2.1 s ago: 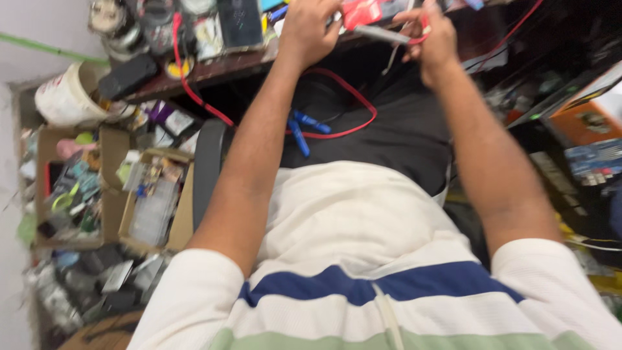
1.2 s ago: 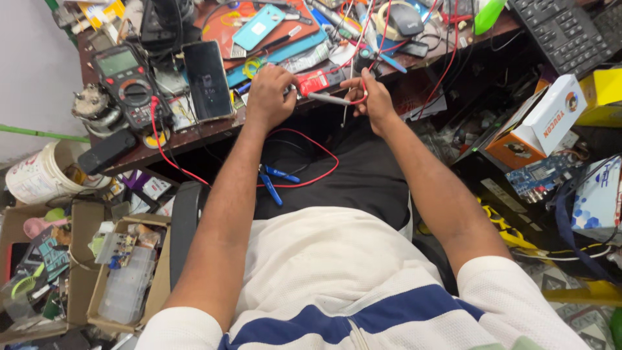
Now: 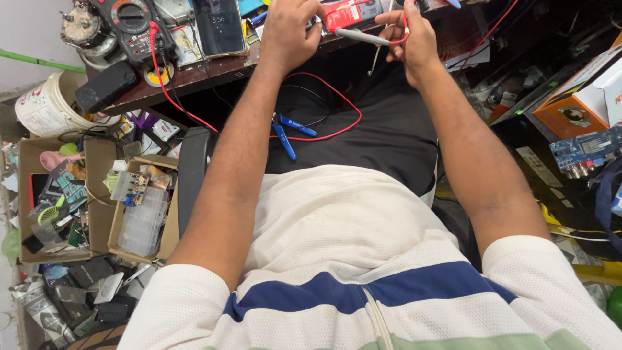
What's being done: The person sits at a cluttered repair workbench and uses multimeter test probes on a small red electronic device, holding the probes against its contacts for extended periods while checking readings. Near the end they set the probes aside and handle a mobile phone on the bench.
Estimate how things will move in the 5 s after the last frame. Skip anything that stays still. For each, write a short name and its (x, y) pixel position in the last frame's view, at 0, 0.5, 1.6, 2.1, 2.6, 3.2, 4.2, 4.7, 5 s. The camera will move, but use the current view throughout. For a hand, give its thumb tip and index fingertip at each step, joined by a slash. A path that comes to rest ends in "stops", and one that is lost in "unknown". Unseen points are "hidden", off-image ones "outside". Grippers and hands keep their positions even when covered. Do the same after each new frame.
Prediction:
left hand: (321, 24)/(320, 17) (320, 24)/(320, 15) (322, 20)/(321, 14) (324, 19)/(321, 14) (324, 19)/(320, 15) (323, 20)/(319, 15) (324, 42)/(323, 33) (327, 48)/(326, 36) (326, 51)/(324, 40)
right hand: outside/(376, 17) outside/(376, 18) outside/(373, 17) outside/(374, 17) outside/(375, 17) outside/(380, 31) outside unknown

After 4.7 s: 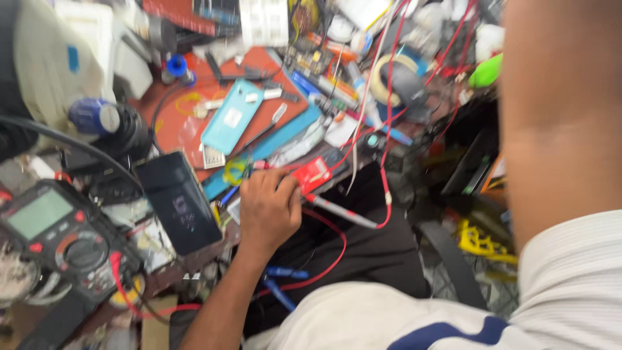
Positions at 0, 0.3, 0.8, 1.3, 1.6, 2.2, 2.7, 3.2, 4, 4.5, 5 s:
white charging cable: (359, 131) (359, 131) (359, 131) (359, 180) (345, 192) (321, 190) (307, 187) (310, 186) (313, 181) (328, 162) (340, 135)
left hand: (299, 191)/(295, 182) (299, 196)/(295, 187) (291, 219)/(295, 211) (320, 248)/(304, 233) (331, 254)/(321, 233) (296, 222)/(294, 210) (284, 213)/(282, 200) (278, 210)/(280, 195) (281, 203)/(281, 196) (283, 206)/(281, 191) (284, 200)/(279, 190)

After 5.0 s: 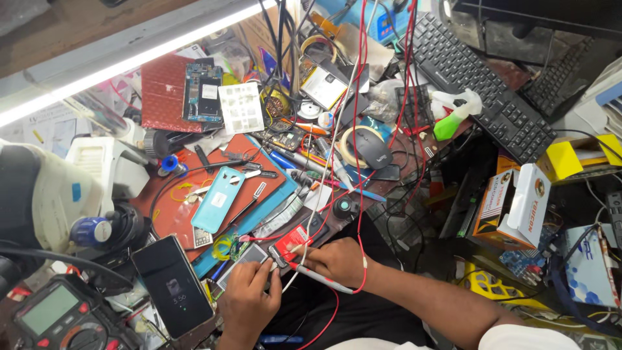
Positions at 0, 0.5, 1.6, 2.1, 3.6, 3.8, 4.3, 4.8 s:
white charging cable: (316, 209) (312, 218) (310, 227) (309, 241) (281, 253) (263, 244) (257, 244) (252, 244)
left hand: (276, 272)/(270, 262) (276, 270)/(271, 262) (272, 274)/(271, 262) (296, 284)/(274, 254) (263, 261)/(241, 238) (259, 258)/(239, 236) (262, 260)/(249, 242) (263, 268)/(234, 257)
right hand: (306, 267)/(294, 249) (306, 266)/(294, 249) (309, 272)/(298, 239) (313, 264)/(306, 234) (323, 231)/(317, 220) (326, 224)/(317, 219) (330, 223)/(322, 217) (319, 271)/(322, 267)

